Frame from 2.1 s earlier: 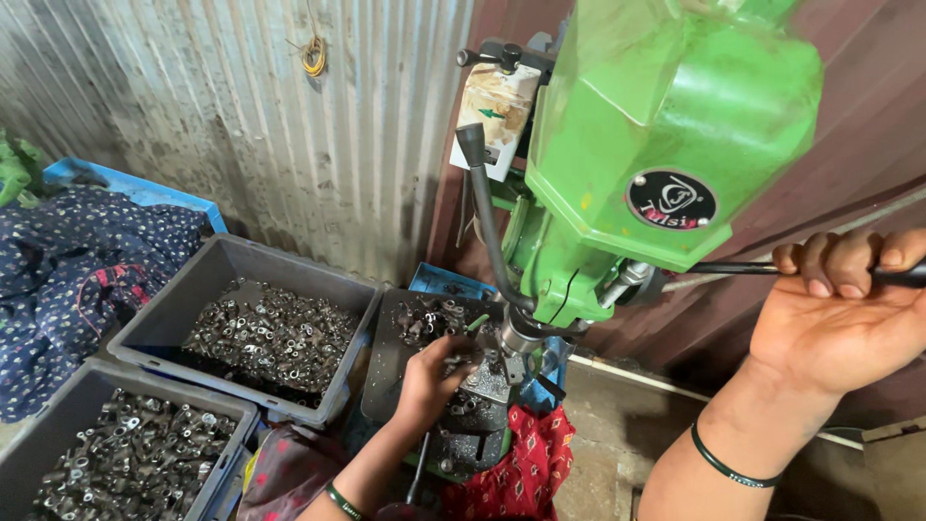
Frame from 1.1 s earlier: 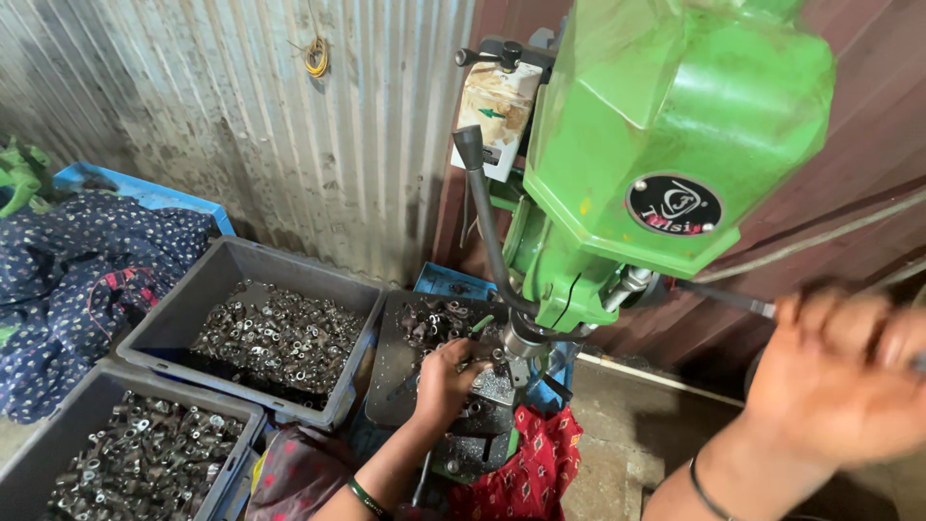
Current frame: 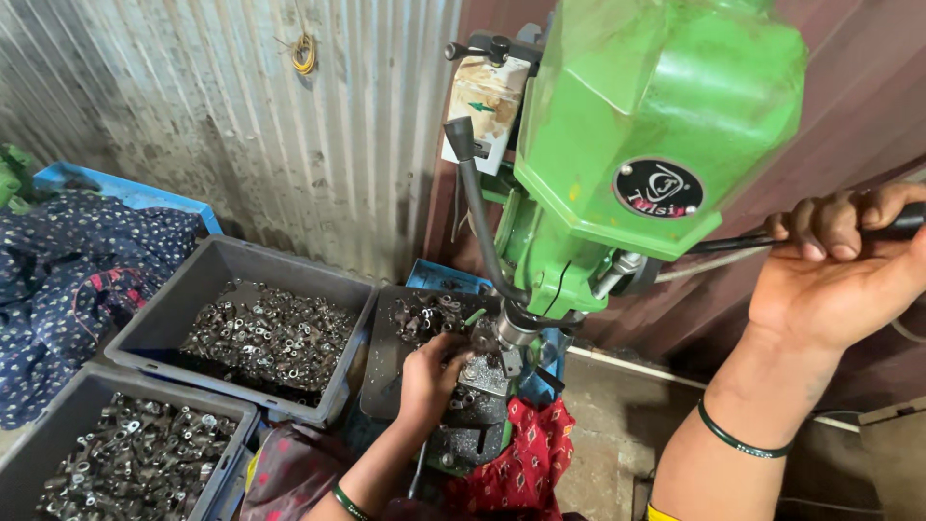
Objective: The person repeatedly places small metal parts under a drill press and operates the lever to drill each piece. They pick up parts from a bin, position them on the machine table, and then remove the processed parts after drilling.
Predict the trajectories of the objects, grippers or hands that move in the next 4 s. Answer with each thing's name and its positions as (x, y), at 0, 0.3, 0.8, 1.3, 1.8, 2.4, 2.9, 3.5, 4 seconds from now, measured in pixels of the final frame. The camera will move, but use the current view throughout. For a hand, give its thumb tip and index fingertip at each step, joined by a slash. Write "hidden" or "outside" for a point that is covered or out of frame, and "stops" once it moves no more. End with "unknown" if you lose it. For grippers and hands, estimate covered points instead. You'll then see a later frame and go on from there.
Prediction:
drill press feed lever with black grip: (796, 236) (801, 239) (755, 347) (736, 370) (797, 259) (802, 257) (793, 258) (728, 376) (811, 215)
small metal part: (473, 352) (471, 361) (486, 348) (481, 349) (331, 305) hidden hidden hidden hidden
small metal part: hidden hidden hidden hidden hidden (432, 356) (483, 347) (479, 349) (487, 345)
left hand: (471, 355)/(465, 341) (473, 366)/(466, 355) (480, 355)/(473, 337) (482, 355)/(474, 333) (398, 354)/(387, 326) (437, 367)/(438, 348) (495, 359)/(481, 342) (469, 351)/(452, 331) (482, 337)/(472, 345)
right hand: outside/(857, 253) outside/(861, 255) (885, 435)/(823, 416) (824, 457)/(800, 441) (874, 252)/(858, 294) (910, 256)/(869, 292) (921, 283)/(856, 294) (835, 478)/(786, 458) outside/(867, 234)

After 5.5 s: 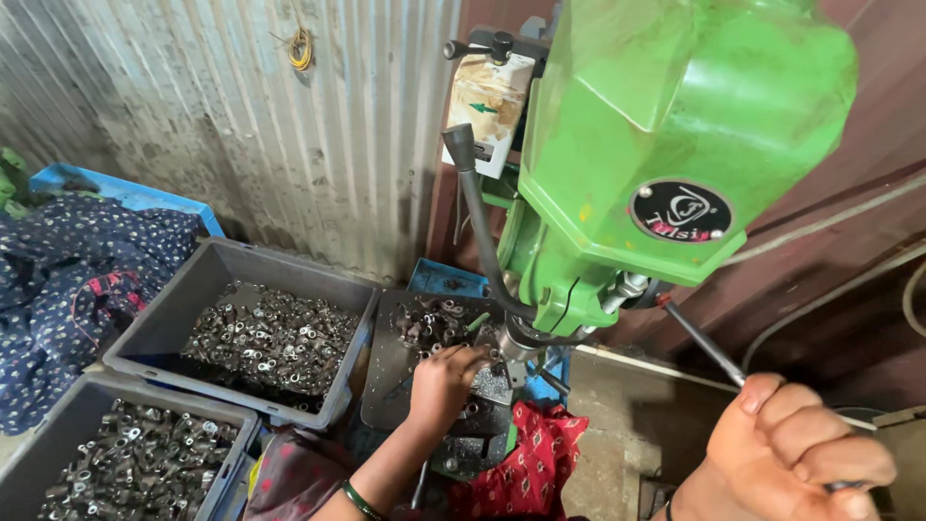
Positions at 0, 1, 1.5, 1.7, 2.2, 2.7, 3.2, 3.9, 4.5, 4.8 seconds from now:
drill press feed lever with black grip: (741, 381) (816, 265) (812, 264) (778, 319) (735, 382) (826, 269) (817, 271) (738, 381) (824, 231) (819, 235)
small metal part: hidden hidden (482, 351) (482, 349) (488, 353) (465, 348) (483, 361) (481, 351) (328, 292) hidden
left hand: (484, 363)/(483, 352) (407, 328)/(402, 308) (491, 364)/(485, 341) (489, 364)/(481, 340) (488, 362)/(485, 349) (477, 350)/(470, 345) (482, 371)/(479, 355) (480, 358)/(474, 339) (399, 331)/(387, 320) (439, 342)/(423, 327)
right hand: (860, 489)/(814, 462) outside/(878, 297) outside/(875, 299) (923, 385)/(841, 382) (836, 481)/(795, 465) outside/(889, 306) outside/(885, 309) (853, 489)/(798, 463) outside/(886, 247) outside/(880, 251)

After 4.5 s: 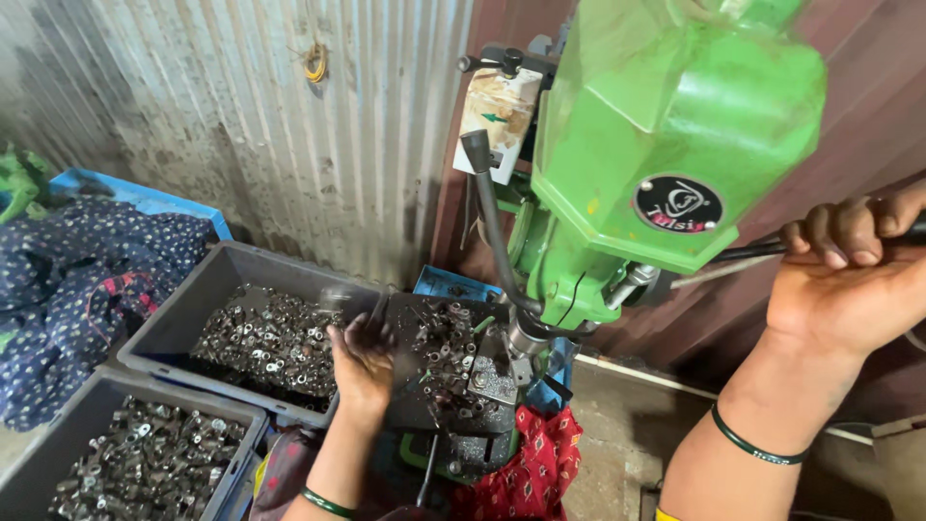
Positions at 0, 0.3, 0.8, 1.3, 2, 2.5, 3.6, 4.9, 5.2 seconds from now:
drill press feed lever with black grip: (817, 243) (812, 247) (816, 247) (806, 280) (731, 387) (812, 222) (724, 392) (807, 254) (804, 255)
small metal part: hidden hidden (453, 342) (491, 362) (489, 356) (471, 355) (484, 363) hidden hidden
left hand: (402, 338)/(391, 327) (442, 350)/(426, 335) (459, 351)/(453, 335) (493, 371)/(486, 356) (488, 364)/(485, 350) (473, 355)/(470, 348) (480, 376)/(481, 357) (430, 360)/(418, 343) (436, 366)/(427, 348)
right hand: outside/(877, 259) outside/(871, 263) outside/(882, 258) outside/(881, 319) (837, 494)/(788, 466) outside/(859, 223) (832, 497)/(786, 480) outside/(862, 275) outside/(856, 278)

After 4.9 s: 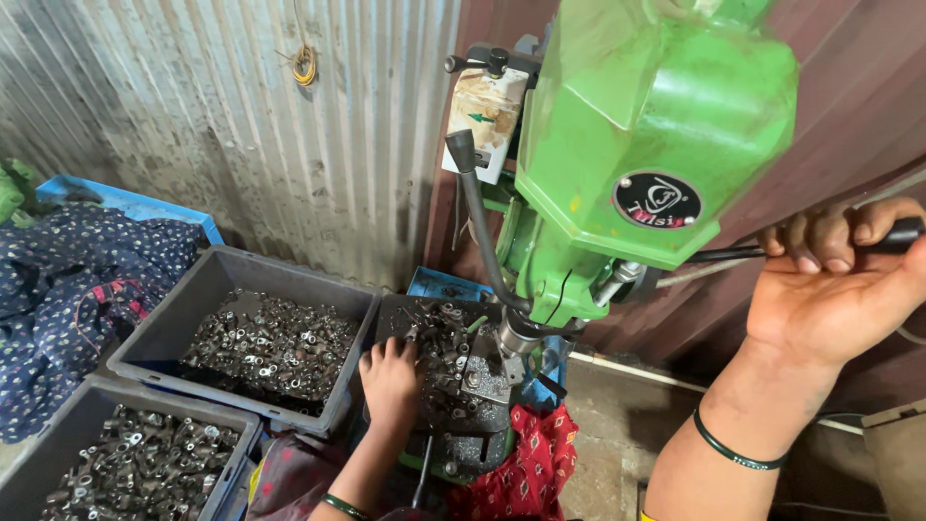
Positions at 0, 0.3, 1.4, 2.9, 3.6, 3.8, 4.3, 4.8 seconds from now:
drill press feed lever with black grip: (796, 249) (792, 250) (716, 383) (771, 306) (736, 378) (784, 305) (792, 281) (788, 281)
small metal part: hidden (422, 356) (481, 360) (487, 357) (486, 364) (467, 362) hidden hidden
left hand: (425, 362)/(412, 345) (431, 368)/(422, 349) (484, 363)/(467, 328) (482, 366)/(481, 356) (484, 372)/(482, 361) (455, 362)/(458, 354) (425, 340)/(402, 328) (472, 375)/(465, 358)
right hand: outside/(849, 270) outside/(844, 273) (819, 482)/(769, 461) (911, 354)/(834, 361) (858, 466)/(805, 452) (917, 354)/(850, 365) (918, 300)/(852, 317) outside/(857, 314)

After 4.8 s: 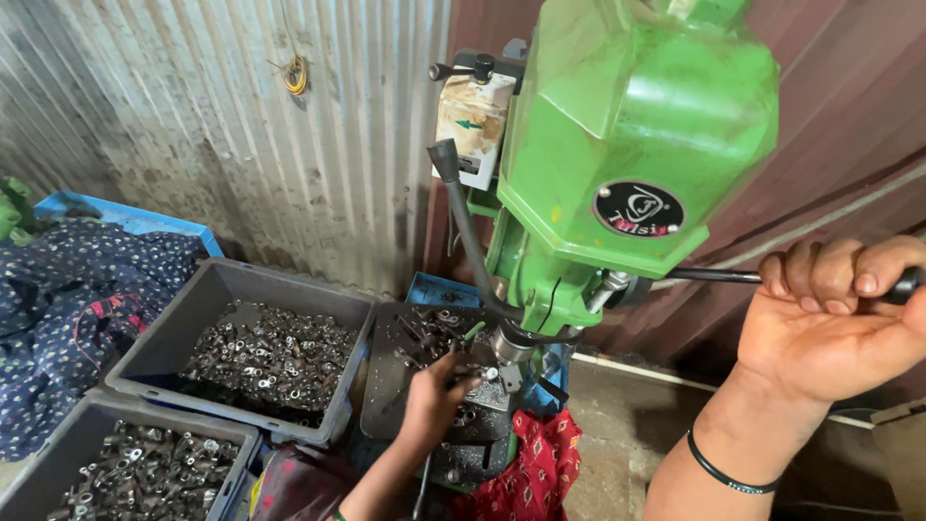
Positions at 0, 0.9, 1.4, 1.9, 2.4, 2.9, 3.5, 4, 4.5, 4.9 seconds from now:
drill press feed lever with black grip: (789, 279) (781, 283) (714, 388) (771, 319) (785, 257) (715, 377) (745, 370) (785, 267) stops
small metal part: hidden hidden hidden hidden hidden hidden hidden hidden (450, 380) (470, 362)
left hand: (474, 380)/(466, 363) (482, 375)/(474, 367) (482, 366)/(469, 349) (477, 360)/(468, 360) (479, 374)/(475, 362) (475, 372)/(474, 364) (480, 375)/(480, 361) (438, 400)/(434, 381) (470, 397)/(455, 374) (486, 371)/(474, 355)
right hand: outside/(860, 311) outside/(861, 322) (807, 486)/(768, 469) outside/(840, 365) outside/(868, 275) (833, 466)/(778, 445) (885, 462)/(814, 429) (917, 269)/(844, 292) outside/(841, 292) outside/(841, 291)

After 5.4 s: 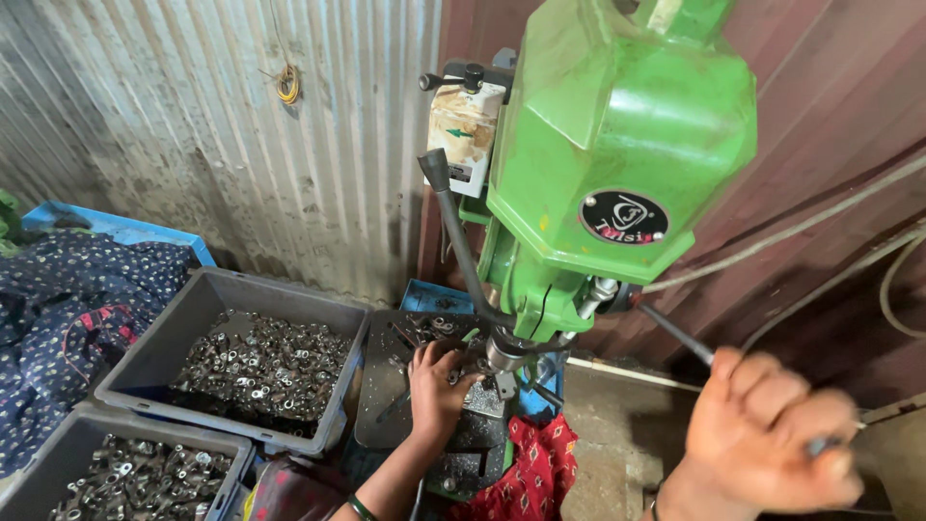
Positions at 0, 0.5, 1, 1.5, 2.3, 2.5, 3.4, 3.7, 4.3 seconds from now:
drill press feed lever with black grip: (723, 366) (711, 387) (780, 255) (774, 256) (710, 384) (725, 371) (779, 270) stops
small metal part: hidden hidden hidden hidden hidden hidden hidden (421, 388) (473, 376)
left hand: (481, 378)/(468, 354) (477, 388)/(467, 363) (471, 371)/(466, 372) (470, 386)/(472, 374) (468, 382)/(474, 369) (476, 381)/(475, 369) (422, 445)/(425, 414) (442, 394)/(437, 379) (478, 387)/(470, 370)
right hand: (847, 453)/(782, 434) (815, 485)/(770, 461) outside/(834, 276) (914, 257)/(826, 278) (812, 478)/(765, 460) (856, 464)/(793, 434) outside/(851, 293) (919, 276)/(830, 292) (919, 279)/(843, 283)

